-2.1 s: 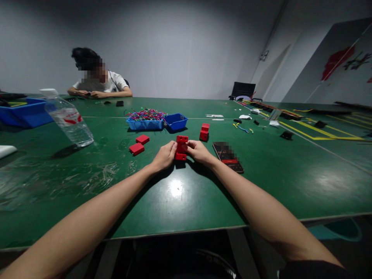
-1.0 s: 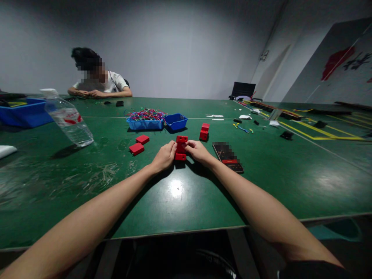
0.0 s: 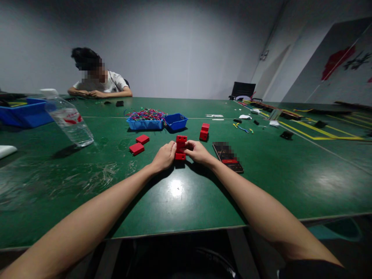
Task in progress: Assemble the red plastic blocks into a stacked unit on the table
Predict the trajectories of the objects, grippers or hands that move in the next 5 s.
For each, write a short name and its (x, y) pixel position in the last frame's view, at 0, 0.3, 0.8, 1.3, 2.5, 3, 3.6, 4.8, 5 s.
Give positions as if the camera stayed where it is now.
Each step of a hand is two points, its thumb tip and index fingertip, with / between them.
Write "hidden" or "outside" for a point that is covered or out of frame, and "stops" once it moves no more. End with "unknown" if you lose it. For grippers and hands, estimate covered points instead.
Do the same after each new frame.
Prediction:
red U-shaped plastic base: (181, 148) (181, 146) (183, 141) (180, 141) (183, 145) (182, 140) (181, 143) (176, 144) (179, 144)
left hand: (177, 144)/(178, 151) (176, 142)/(178, 151) (184, 148)/(182, 146) (179, 147)/(172, 137) (185, 150)/(182, 140) (173, 139)/(176, 143) (170, 138)/(174, 139) (168, 139)/(171, 137) (172, 142)/(175, 141)
right hand: (180, 151)/(182, 149) (180, 148)/(183, 146) (182, 142)/(187, 141) (184, 139)/(184, 139) (179, 152)/(180, 140) (180, 146)/(186, 140) (182, 150)/(185, 140) (181, 151)/(181, 139) (177, 151)/(180, 139)

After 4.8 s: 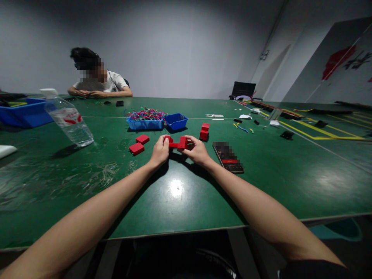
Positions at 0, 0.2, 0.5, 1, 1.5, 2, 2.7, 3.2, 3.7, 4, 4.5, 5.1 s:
red U-shaped plastic base: (176, 144) (179, 144) (178, 145) (179, 144) (185, 145) (186, 146) (181, 148) stops
left hand: (168, 138)/(171, 137) (171, 141)/(175, 141) (176, 144)/(177, 142) (174, 140)/(167, 138) (180, 144)/(177, 141) (184, 143)/(180, 147) stops
right hand: (180, 151)/(181, 139) (177, 151)/(179, 139) (175, 154)/(177, 139) (182, 147)/(184, 134) (191, 146)/(190, 137) (185, 142)/(188, 134) (180, 146)/(180, 136) stops

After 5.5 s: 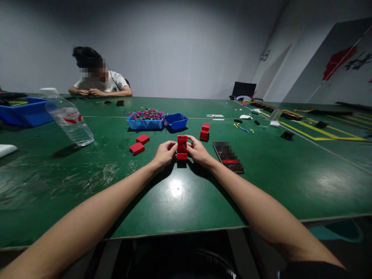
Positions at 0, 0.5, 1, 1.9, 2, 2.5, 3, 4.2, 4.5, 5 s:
flat red plastic block: (137, 148) (137, 148) (132, 149) (185, 144) (187, 144) (185, 144) (185, 146) (190, 142) (192, 141) (193, 140)
left hand: (184, 143)/(179, 146) (174, 140)/(176, 148) (158, 147)/(148, 144) (177, 157)/(181, 138) (178, 161)/(181, 135) (182, 160)/(176, 135) (183, 162)/(178, 135) stops
right hand: (181, 145)/(182, 137) (181, 146)/(181, 137) (181, 147)/(180, 139) (181, 147)/(180, 139) (181, 147)/(180, 140) (183, 147)/(182, 146) (187, 150)/(185, 143) (193, 135)/(192, 137) (200, 133)/(194, 137) (199, 132)/(193, 138)

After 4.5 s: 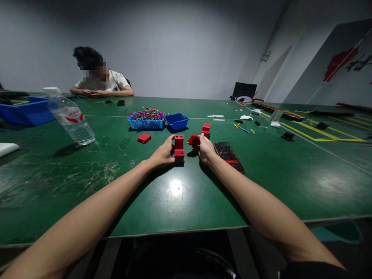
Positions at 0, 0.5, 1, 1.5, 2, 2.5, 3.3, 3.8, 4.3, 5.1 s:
flat red plastic block: (194, 140) (194, 140) (193, 137) (193, 136) (195, 138) (195, 140) (197, 133) (193, 138) (198, 137) (194, 141)
right hand: (201, 133)/(196, 137) (200, 131)/(195, 138) (190, 138)/(194, 134) (195, 131)/(191, 136) (203, 129)/(192, 138) (199, 129)/(193, 139) (192, 133)/(194, 134) (192, 143)/(192, 134) (198, 137)/(196, 136) (185, 145)/(193, 135)

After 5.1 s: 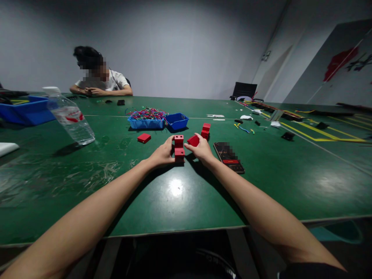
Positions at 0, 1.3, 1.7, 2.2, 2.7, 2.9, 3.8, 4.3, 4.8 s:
red U-shaped plastic base: (179, 147) (178, 149) (178, 147) (178, 148) (180, 147) (180, 149) (178, 148) (171, 145) (173, 145)
flat red plastic block: (194, 141) (181, 143) (183, 143) (178, 144) stops
flat red plastic block: (144, 138) (144, 138) (144, 138) (144, 138) (144, 138) (144, 138) (188, 155) (189, 153) (194, 139)
left hand: (184, 162)/(181, 137) (183, 161)/(179, 136) (183, 160)/(178, 134) (183, 160)/(179, 133) (176, 158)/(177, 132) (159, 139)/(151, 131) (187, 160)/(181, 134) (182, 157)/(174, 134) (183, 158)/(175, 134)
right hand: (185, 145)/(193, 135) (179, 147)/(181, 135) (180, 152)/(183, 137) (181, 145)/(183, 133) (181, 146)/(182, 136) (181, 147)/(182, 138) (180, 148)/(179, 137) (186, 161)/(189, 152) (185, 140)/(193, 136)

